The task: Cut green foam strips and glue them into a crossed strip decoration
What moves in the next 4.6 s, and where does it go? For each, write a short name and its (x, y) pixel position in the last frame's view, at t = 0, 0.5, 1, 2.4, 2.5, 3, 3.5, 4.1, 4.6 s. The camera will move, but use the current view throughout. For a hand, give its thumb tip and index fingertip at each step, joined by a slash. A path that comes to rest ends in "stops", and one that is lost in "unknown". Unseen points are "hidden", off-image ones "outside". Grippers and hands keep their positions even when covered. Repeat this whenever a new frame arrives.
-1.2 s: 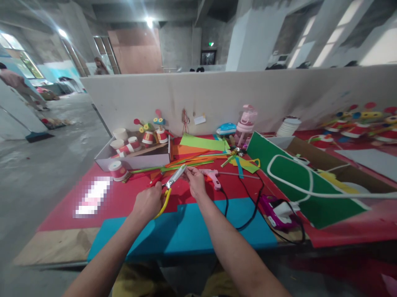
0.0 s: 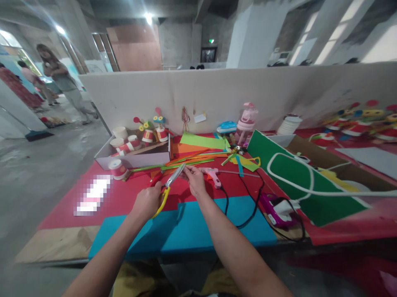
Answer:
yellow-handled scissors: (167, 187) (140, 186) (135, 192) stops
left hand: (163, 192)/(160, 191) (139, 190)/(132, 191) (135, 193)/(128, 197) (177, 176)/(184, 168) (175, 174)/(180, 165) (179, 171)/(179, 167) stops

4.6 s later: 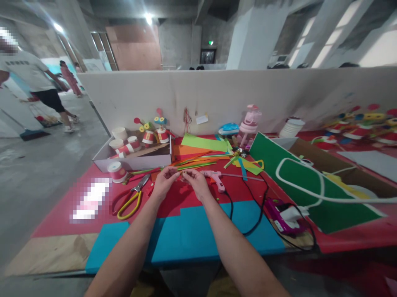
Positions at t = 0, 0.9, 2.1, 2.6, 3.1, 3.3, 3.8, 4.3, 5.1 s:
small green foam bundle: (181, 172) (182, 173) (182, 174) (181, 174) (180, 172) (181, 174) (180, 173) (180, 173) (178, 157)
left hand: (180, 174)/(179, 171) (180, 175)/(178, 173) (182, 176)/(180, 174) (182, 176)/(180, 174) (180, 175)/(179, 174) (181, 175)/(180, 173) (180, 172)/(180, 173) (177, 171)/(178, 172) (179, 161)/(179, 160)

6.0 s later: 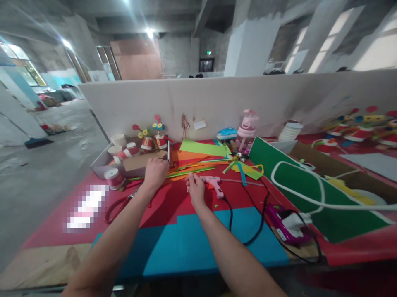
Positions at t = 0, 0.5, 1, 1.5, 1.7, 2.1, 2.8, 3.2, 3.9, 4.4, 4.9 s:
long green foam strip: hidden (194, 170) (192, 163) (190, 168) (192, 174) (195, 176) (190, 179) (185, 187) (191, 185) (191, 184) (188, 189)
pink hot glue gun: (213, 182) (213, 182) (213, 182) (215, 182) (224, 180) stops
left hand: (167, 164)/(166, 168) (173, 176)/(173, 178) (172, 175)/(171, 176) (174, 187)/(172, 186) (174, 185)/(172, 189) (176, 187)/(176, 192) (168, 190)/(169, 194) (173, 174)/(173, 176) (176, 186)/(175, 189) (176, 180)/(175, 180) (170, 196)/(171, 198)
right hand: (190, 173)/(187, 180) (190, 173)/(186, 181) (190, 175)/(188, 181) (219, 191)/(222, 186) (227, 189)/(231, 183) (190, 180)/(192, 184) (196, 179)/(198, 184) (184, 189)/(180, 191) (193, 178)/(194, 175) (206, 176)/(203, 176) (183, 196)/(180, 199)

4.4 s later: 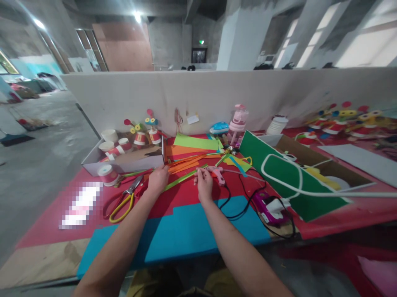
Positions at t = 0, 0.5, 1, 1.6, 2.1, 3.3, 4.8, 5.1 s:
long green foam strip: (185, 177) (183, 182) (188, 190) (186, 192) (186, 194) (188, 194) (184, 193) (184, 193)
left hand: (170, 174)/(169, 174) (165, 189)/(166, 192) (167, 195)/(169, 195) (164, 193)/(165, 197) (157, 176)/(161, 171) (152, 207)/(161, 197) (137, 184)/(138, 185) (141, 188)/(145, 178)
right hand: (199, 169)/(196, 170) (177, 189)/(175, 192) (175, 196)/(176, 195) (174, 198)/(173, 199) (167, 208)/(166, 196) (164, 215)/(161, 198) unknown

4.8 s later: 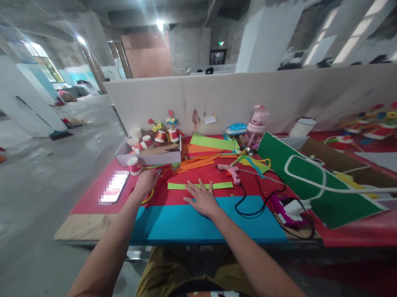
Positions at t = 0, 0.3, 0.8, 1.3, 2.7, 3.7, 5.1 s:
yellow-handled scissors: (148, 191) (149, 187) (150, 182) (150, 183) (146, 180) stops
red utility knife: (164, 177) (166, 176) (154, 192) (155, 188) (155, 193) (155, 191) (160, 194)
left hand: (158, 175)/(159, 176) (161, 178)/(165, 170) (150, 195)/(152, 187) (145, 195)/(151, 185) (146, 198)/(152, 188) (146, 196)/(152, 186) (155, 196)/(162, 190)

